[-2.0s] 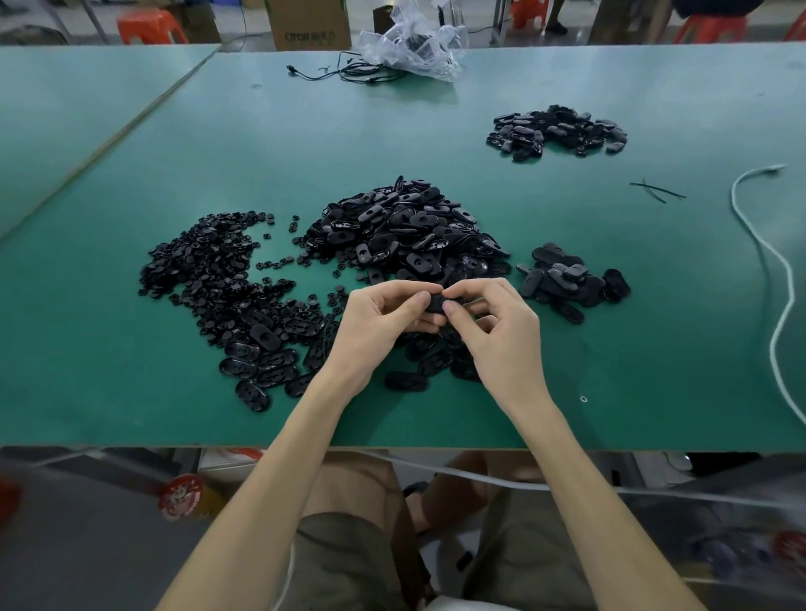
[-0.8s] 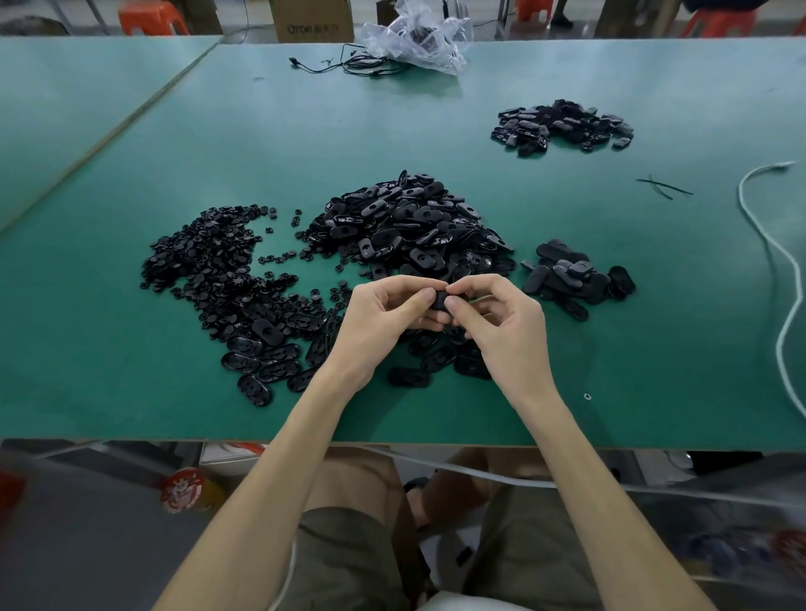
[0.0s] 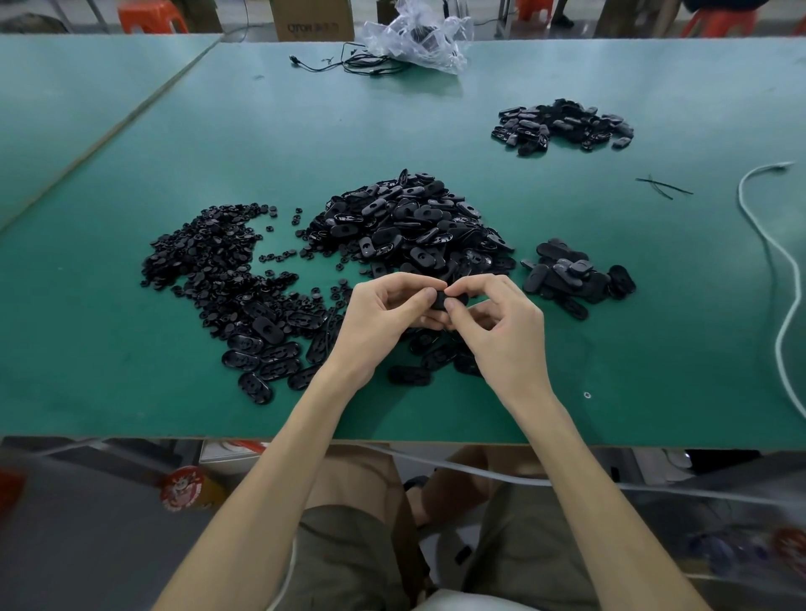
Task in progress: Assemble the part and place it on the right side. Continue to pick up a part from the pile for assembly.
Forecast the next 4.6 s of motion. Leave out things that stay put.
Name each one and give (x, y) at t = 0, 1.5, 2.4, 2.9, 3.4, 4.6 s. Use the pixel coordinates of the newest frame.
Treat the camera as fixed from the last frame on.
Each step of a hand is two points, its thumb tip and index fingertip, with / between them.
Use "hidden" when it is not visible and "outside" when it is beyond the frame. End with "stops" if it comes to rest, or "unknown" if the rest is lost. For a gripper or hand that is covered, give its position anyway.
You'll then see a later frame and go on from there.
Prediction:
black oval plastic shell: (441, 300) (445, 301) (433, 300) (438, 298) (440, 296) (588, 310)
left hand: (430, 294)/(441, 288) (440, 308)/(441, 292) (426, 307)/(437, 294) (437, 304)/(441, 285) (438, 302)/(441, 285) (397, 284)/(410, 271)
right hand: (449, 301)/(449, 294) (457, 301)/(451, 284) (452, 299)/(446, 287) (453, 302)/(450, 282) (456, 302)/(445, 278) (434, 310)/(446, 294)

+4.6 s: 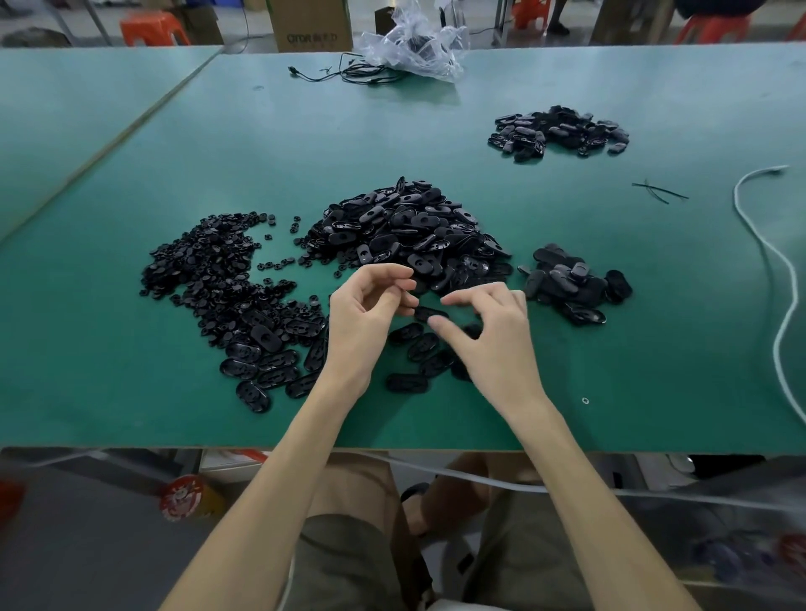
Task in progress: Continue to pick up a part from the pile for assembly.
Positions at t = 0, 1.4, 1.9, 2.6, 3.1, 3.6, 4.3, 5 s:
black oval plastic shell: (431, 315) (462, 305) (458, 303) (454, 302) (452, 295) (442, 295) stops
left hand: (395, 292)/(407, 279) (344, 287)/(337, 288) (398, 278)/(400, 281) (432, 300)/(432, 294) (429, 299)/(426, 295) (434, 307)/(431, 306) stops
right hand: (432, 318)/(443, 302) (468, 300)/(468, 287) (471, 296)/(470, 286) (469, 297)/(470, 287) (472, 300)/(466, 287) (452, 311)/(453, 297) (447, 314)/(450, 300) (443, 316)/(448, 302)

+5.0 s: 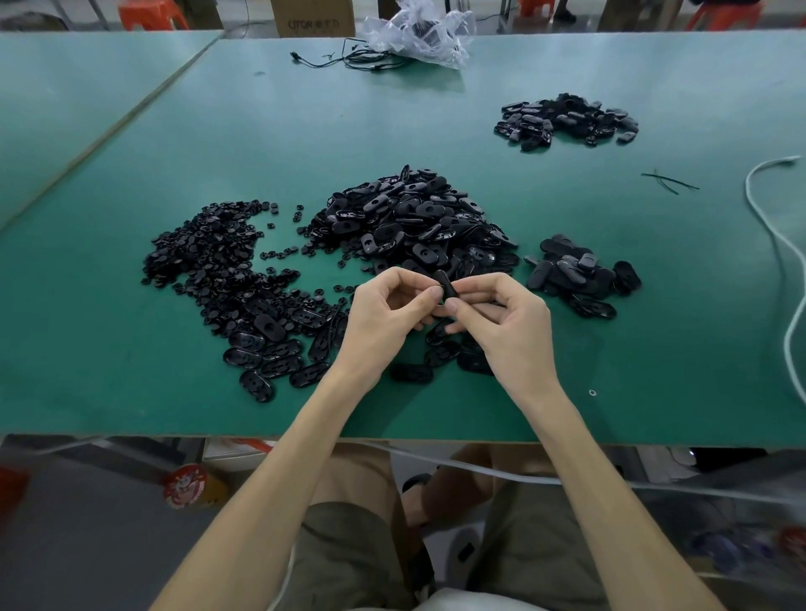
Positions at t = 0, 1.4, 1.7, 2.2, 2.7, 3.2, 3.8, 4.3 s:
black oval plastic shell: (446, 286) (473, 272) (462, 279) (455, 280) (452, 287) (452, 291) (445, 296) (437, 298)
left hand: (435, 293)/(433, 293) (451, 295)/(464, 265) (432, 282)/(446, 267) (441, 292)/(447, 282) (440, 292)/(446, 290) (443, 298)/(443, 297) stops
right hand: (449, 305)/(455, 291) (468, 291)/(484, 273) (463, 293)/(477, 270) (453, 298)/(462, 288) (473, 281)/(466, 277) (467, 288)/(465, 287) (460, 290)/(463, 290) (455, 294)/(459, 293)

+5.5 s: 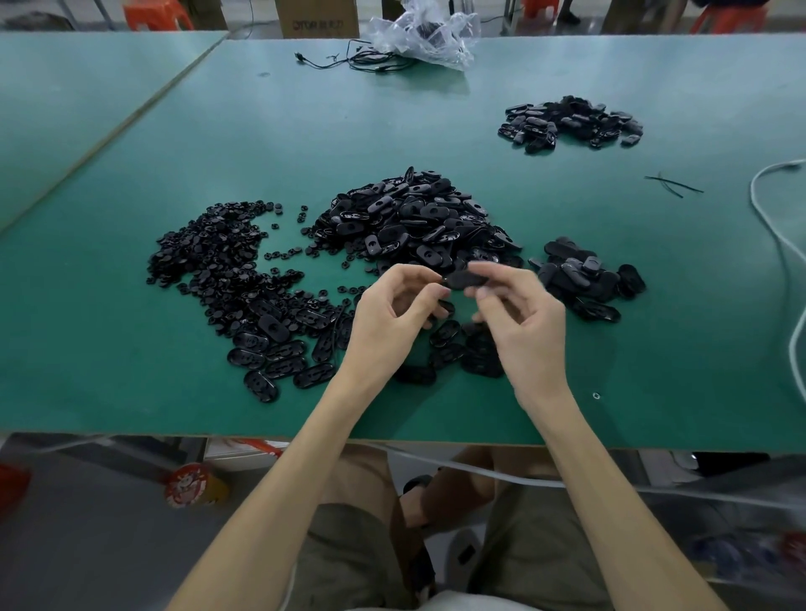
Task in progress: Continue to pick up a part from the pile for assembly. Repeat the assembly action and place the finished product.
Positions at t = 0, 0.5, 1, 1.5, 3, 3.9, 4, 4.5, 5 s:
black oval plastic shell: (465, 280) (508, 290) (552, 301) stops
black oval plastic shell: (445, 309) (445, 309) (445, 309) (440, 312) (472, 286) (461, 287) (461, 288) (458, 291) (458, 297)
left hand: (436, 289)/(436, 283) (420, 294)/(431, 289) (401, 285)/(412, 278) (381, 279)/(391, 269) (421, 263)/(424, 266) (436, 288)/(436, 281) (434, 289)/(435, 277) (445, 297)/(434, 286) (439, 294)/(434, 282)
right hand: (483, 293)/(473, 265) (530, 299)/(581, 261) (468, 301)/(466, 272) (448, 320)/(443, 298) (488, 286)/(473, 276) (472, 299)/(474, 286) (468, 302)/(471, 285) (464, 305)/(469, 284) (463, 308)/(466, 277)

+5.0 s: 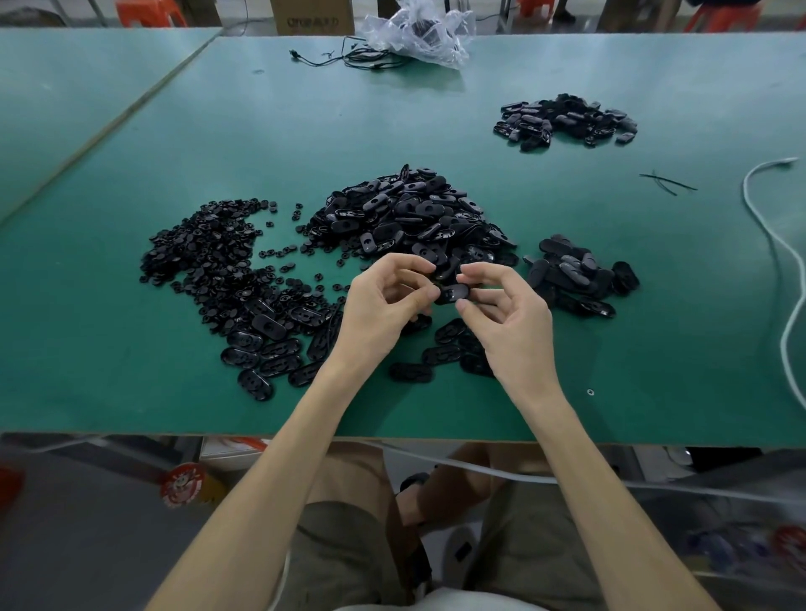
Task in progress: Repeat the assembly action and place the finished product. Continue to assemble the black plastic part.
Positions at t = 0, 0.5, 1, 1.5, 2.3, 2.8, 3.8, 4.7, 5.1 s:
black oval plastic shell: (453, 292) (453, 293) (449, 292) (437, 293) (445, 297) (447, 296) (418, 273) stops
left hand: (435, 290)/(430, 277) (445, 302)/(440, 293) (441, 300)/(443, 286) (430, 302)/(438, 291) (443, 304)/(452, 283) (440, 300)/(451, 285) (413, 280)/(418, 264) stops
right hand: (459, 304)/(461, 273) (454, 306)/(456, 282) (454, 306)/(453, 285) (454, 301)/(450, 284) (454, 299)/(462, 289) (456, 298)/(462, 289) (431, 319)/(444, 321) (464, 295)/(472, 305) (495, 294)/(488, 285)

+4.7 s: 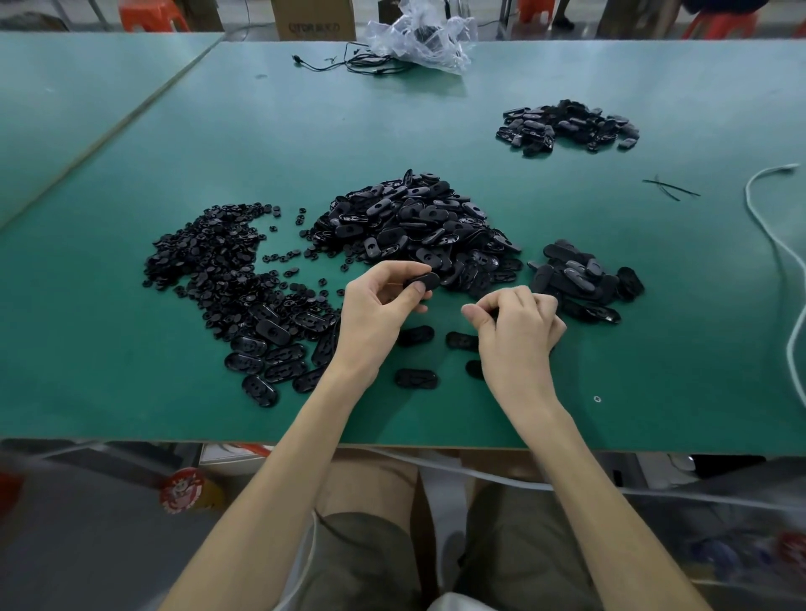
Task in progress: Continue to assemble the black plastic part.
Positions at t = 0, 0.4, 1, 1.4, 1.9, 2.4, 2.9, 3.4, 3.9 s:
black oval plastic shell: (423, 282) (423, 283) (422, 281) (421, 282) (437, 288) (448, 292) (459, 290) stops
left hand: (420, 286)/(426, 271) (418, 287)/(425, 273) (418, 287)/(424, 272) (416, 287)/(422, 272) (427, 291)/(430, 276) (432, 299)/(435, 282) (440, 300)/(443, 284) (442, 297)/(442, 283) (447, 301)/(447, 286)
right hand: (469, 302)/(477, 312) (500, 300)/(492, 292) (498, 308)/(494, 292) (484, 315)/(487, 304) (489, 302)/(478, 294) (480, 300)/(471, 289) (472, 294)/(482, 279) (478, 289)/(474, 275) (476, 291)/(476, 281)

